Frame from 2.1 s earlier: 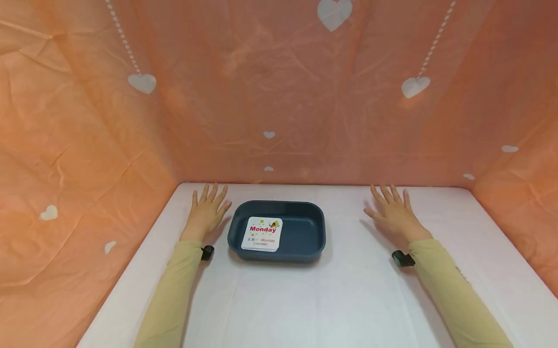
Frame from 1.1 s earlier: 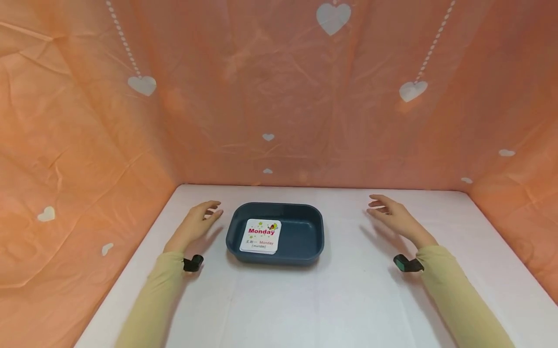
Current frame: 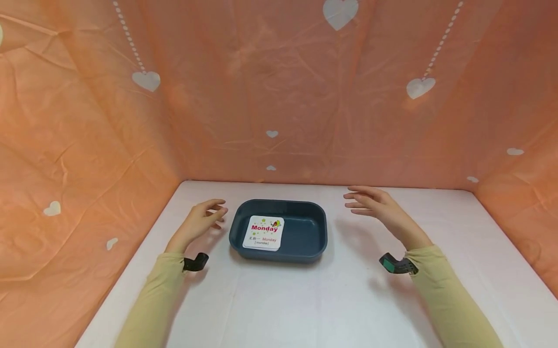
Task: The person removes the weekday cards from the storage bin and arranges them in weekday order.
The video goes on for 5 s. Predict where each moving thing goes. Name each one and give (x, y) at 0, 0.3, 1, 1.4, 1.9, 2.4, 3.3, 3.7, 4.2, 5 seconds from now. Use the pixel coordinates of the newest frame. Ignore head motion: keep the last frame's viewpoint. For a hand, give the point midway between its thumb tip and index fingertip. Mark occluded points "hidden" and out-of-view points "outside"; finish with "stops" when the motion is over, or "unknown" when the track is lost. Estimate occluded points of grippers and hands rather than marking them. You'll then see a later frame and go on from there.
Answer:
left hand: (222, 207) (227, 208) (230, 212) (233, 216) stops
right hand: (348, 193) (334, 194) (305, 200) (294, 204) (286, 205) (281, 206) (273, 213) stops

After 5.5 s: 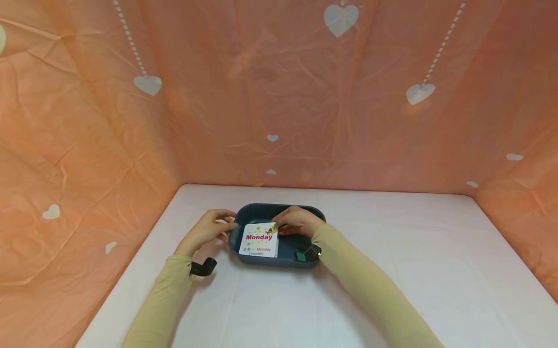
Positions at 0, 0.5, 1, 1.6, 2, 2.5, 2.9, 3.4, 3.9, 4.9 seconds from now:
Monday card: (259, 240) (260, 240) (262, 234) (263, 232) (271, 222) (286, 213) (301, 210) (339, 202) (349, 210) (348, 215)
right hand: (269, 224) (270, 224) (273, 222) (276, 219) (282, 208) (298, 198) (313, 194) (345, 190) (357, 199) (358, 204)

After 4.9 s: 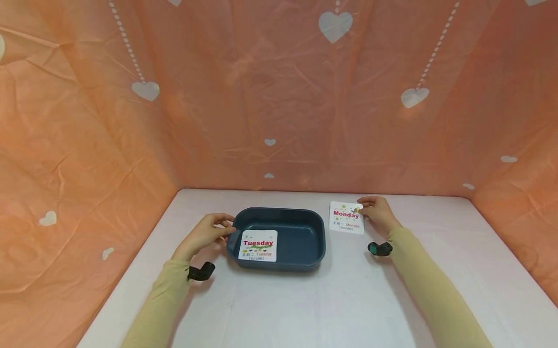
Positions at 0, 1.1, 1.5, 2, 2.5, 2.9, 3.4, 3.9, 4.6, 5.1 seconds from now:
right hand: (356, 207) (355, 209) (355, 210) (350, 194) (316, 191) (289, 200) (275, 211) (270, 222) (270, 230) (269, 235)

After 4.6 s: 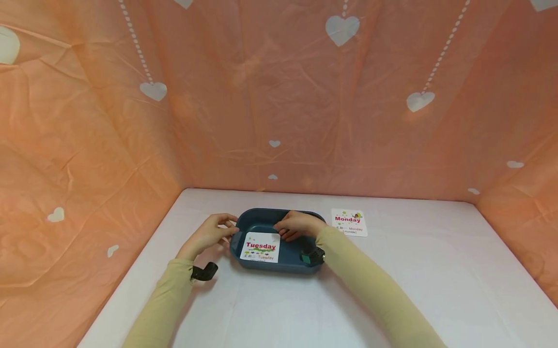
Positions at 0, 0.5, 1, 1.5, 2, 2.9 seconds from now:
Tuesday card: (260, 247) (261, 246) (264, 240) (267, 233) (272, 230) (299, 207)
right hand: (273, 231) (272, 236) (274, 229) (278, 222) (283, 217) (313, 195)

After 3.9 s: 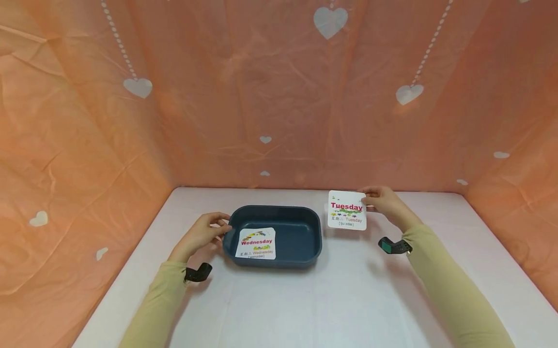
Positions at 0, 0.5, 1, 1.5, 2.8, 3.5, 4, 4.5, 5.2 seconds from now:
Tuesday card: (347, 210) (367, 214) (380, 216) stops
right hand: (357, 195) (377, 202) (389, 204) (390, 205) (386, 209) (386, 211) (382, 192) (350, 181) (303, 186)

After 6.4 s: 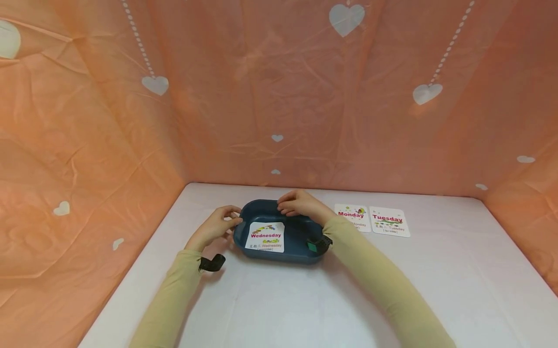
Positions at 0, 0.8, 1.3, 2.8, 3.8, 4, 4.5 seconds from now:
right hand: (275, 204) (272, 214) (272, 217) (277, 223) (278, 221) stops

